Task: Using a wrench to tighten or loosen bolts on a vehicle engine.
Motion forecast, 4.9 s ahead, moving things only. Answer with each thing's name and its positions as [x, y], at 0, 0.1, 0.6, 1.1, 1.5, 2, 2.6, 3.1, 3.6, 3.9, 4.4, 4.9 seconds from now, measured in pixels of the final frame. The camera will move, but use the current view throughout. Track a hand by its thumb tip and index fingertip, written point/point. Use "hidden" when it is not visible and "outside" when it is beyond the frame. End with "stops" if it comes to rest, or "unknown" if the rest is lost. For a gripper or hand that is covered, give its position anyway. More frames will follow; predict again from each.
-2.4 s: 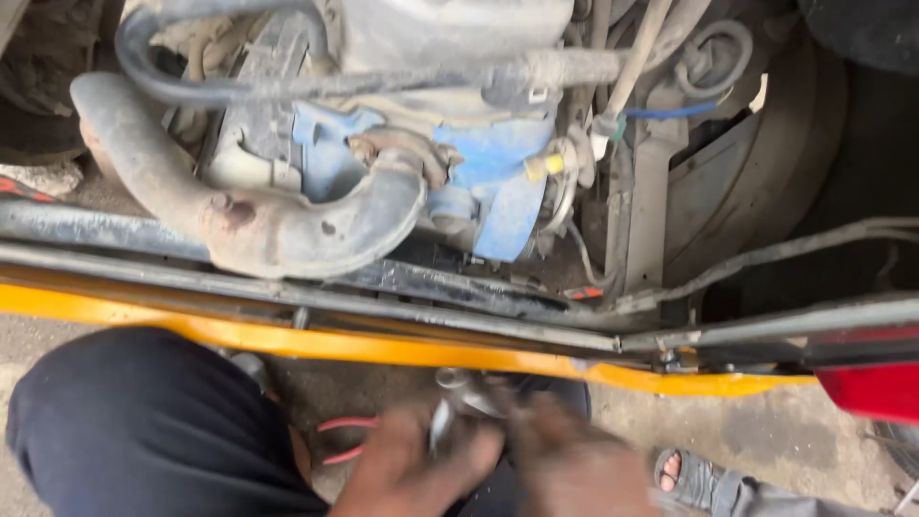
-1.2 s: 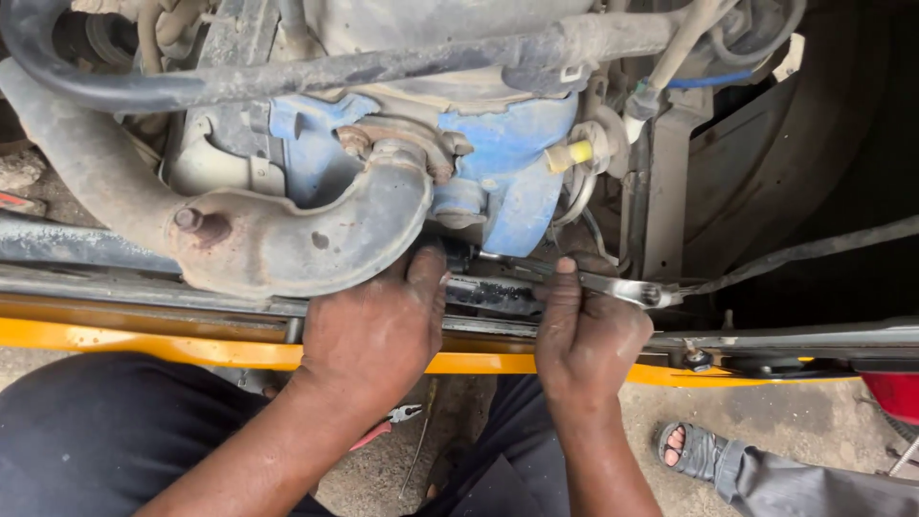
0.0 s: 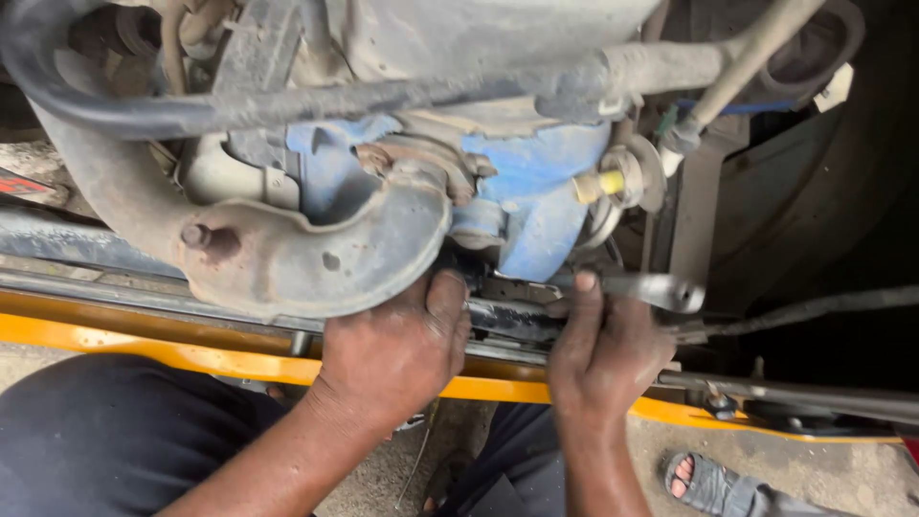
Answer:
steel offset ring wrench: [610, 286] [629, 221] [590, 336] [737, 295] [565, 386] [338, 507] [386, 511] [386, 513] [345, 483] [343, 474] [347, 463] [340, 467]
small tubular steel socket: hidden hidden [459, 303] [452, 393] [426, 483] [393, 468] [439, 446] [430, 465] [405, 439] [397, 432] [395, 428] [384, 435]
left hand: [455, 302]/[440, 295] [452, 301]/[436, 294] [453, 318]/[433, 313] [483, 373]/[482, 327] [478, 439]/[469, 443] [456, 439]/[446, 435] [489, 446]/[474, 438] [487, 433]/[473, 453] [460, 418]/[460, 433] [456, 410]/[450, 426] [451, 406]/[448, 420] [441, 407]/[434, 423]
right hand: [592, 261]/[589, 256] [598, 228]/[584, 253] [577, 327]/[569, 331] [660, 292]/[655, 293] [620, 173]/[628, 150] [642, 218]/[701, 183] [582, 267]/[584, 267] [532, 294]/[530, 274] [534, 272]/[542, 253] [523, 284]/[522, 258] [518, 277]/[506, 264] [507, 280]/[499, 259]

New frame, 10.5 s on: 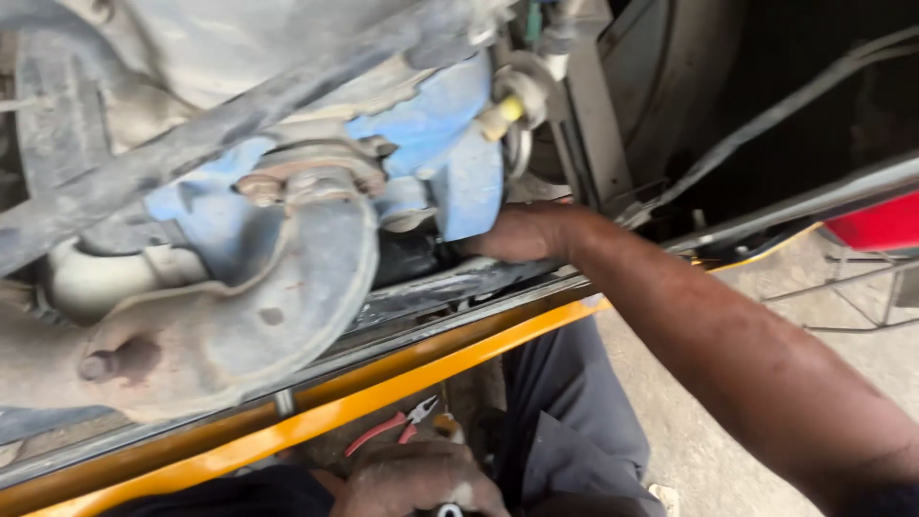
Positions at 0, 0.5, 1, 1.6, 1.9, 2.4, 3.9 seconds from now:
steel offset ring wrench: hidden hidden outside outside [459, 497] [474, 500] [553, 267]
small tubular steel socket: hidden hidden outside outside [490, 490] [541, 505] hidden
right hand: [470, 251]/[467, 248] [467, 241]/[456, 226] [472, 250]/[460, 229] [468, 239]/[457, 233] [462, 233]/[454, 221] outside/[524, 447] [499, 259]/[499, 248]

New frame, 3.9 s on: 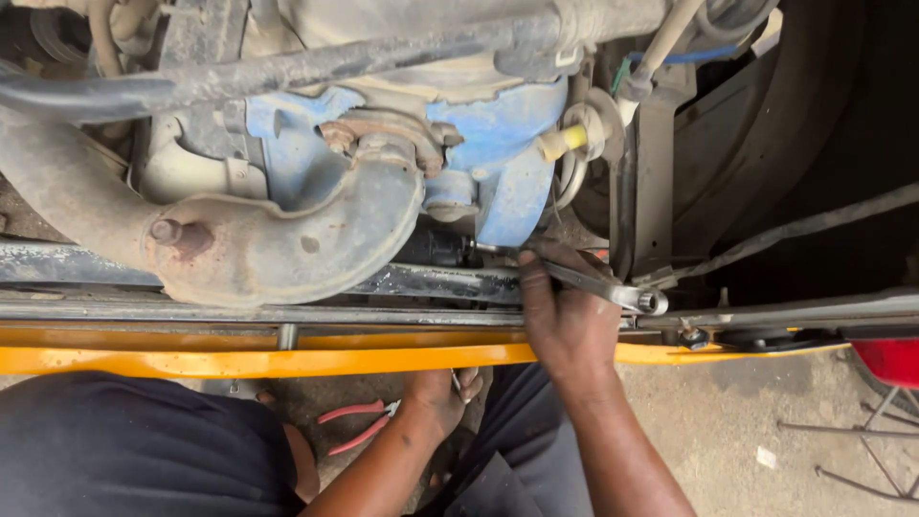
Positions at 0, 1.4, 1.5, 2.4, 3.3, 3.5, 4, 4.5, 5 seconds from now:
steel offset ring wrench: [574, 277] [627, 241] [588, 291] [605, 213] [574, 318] [571, 322] [578, 322] [587, 294] [652, 355]
left hand: [453, 331]/[461, 345] [436, 316]/[478, 322] [432, 315]/[473, 316] [431, 316]/[474, 321] [498, 356]/[506, 350] [490, 357]/[497, 348] [492, 356]/[494, 350] [488, 359]/[493, 354] [419, 350]/[428, 394]
right hand: [527, 255]/[531, 246] [605, 224]/[593, 202] [591, 281]/[583, 286] [559, 218]/[572, 205] [556, 306]/[551, 302] [557, 310]/[552, 307] [556, 310]/[555, 302] [560, 286]/[567, 279] [622, 330]/[642, 314]

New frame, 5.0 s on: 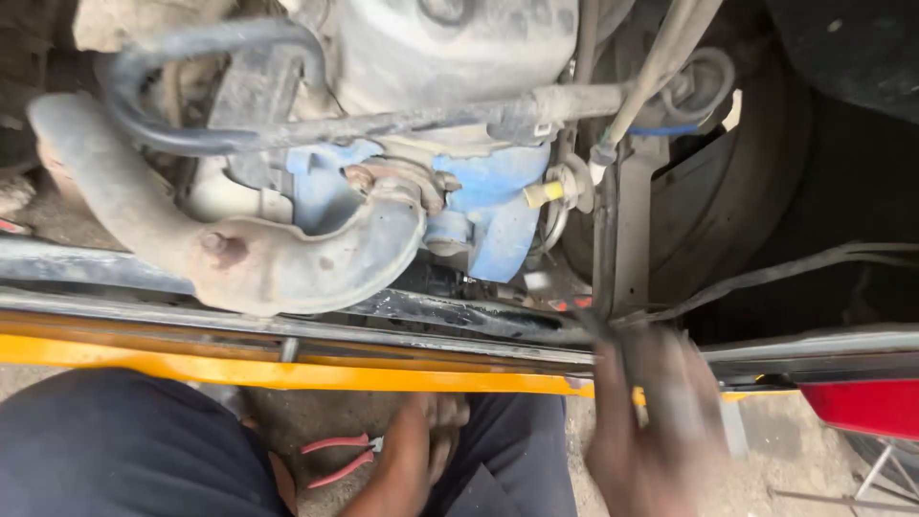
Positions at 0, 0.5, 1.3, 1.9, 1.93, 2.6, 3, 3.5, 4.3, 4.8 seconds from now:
steel offset ring wrench: [632, 366] hidden hidden hidden hidden hidden hidden hidden [451, 485] [466, 485]
left hand: [427, 373]/[433, 416] [499, 490]/[468, 488] [483, 484]/[438, 488] [476, 489]/[442, 489] [476, 490]/[443, 489] [456, 505]/[425, 506] [467, 491]/[431, 497] [477, 472]/[447, 474] [459, 475]/[424, 477] [461, 464]/[439, 463]
right hand: [608, 346]/[624, 333] [514, 294]/[511, 280] [499, 303]/[509, 270] [499, 305]/[503, 286] [496, 306]/[498, 286] [509, 314]/[495, 300] [489, 305]/[488, 280] [480, 288]/[486, 263] [496, 307]/[495, 293] [489, 299]/[490, 278]

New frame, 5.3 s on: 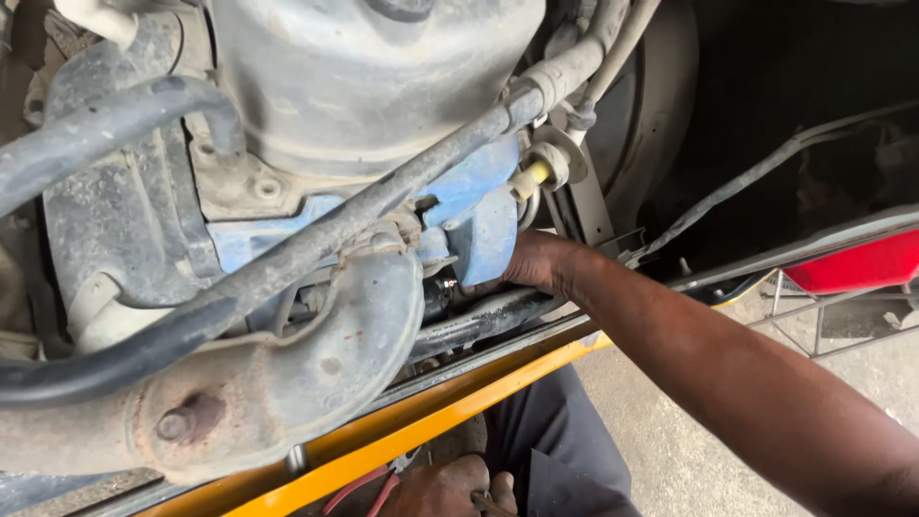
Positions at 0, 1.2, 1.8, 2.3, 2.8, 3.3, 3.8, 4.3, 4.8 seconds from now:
steel offset ring wrench: [491, 506] hidden [525, 488] [513, 481] [523, 487] [508, 481] [493, 488] [505, 487] [498, 483]
left hand: [500, 485]/[472, 499] [491, 509]/outside [503, 490]/[492, 467] [493, 483]/[473, 480] [493, 477]/[474, 471] [473, 478]/[452, 482] [465, 497]/[456, 488] [448, 489]/[444, 482] [450, 488]/[445, 469]
right hand: [460, 284]/[451, 267] [460, 300]/[450, 272] [454, 291]/[437, 273] [438, 276]/[428, 249] [442, 289]/[435, 271] [445, 303]/[434, 294] [453, 289]/[451, 276] [458, 282]/[448, 265] [452, 297]/[442, 282]

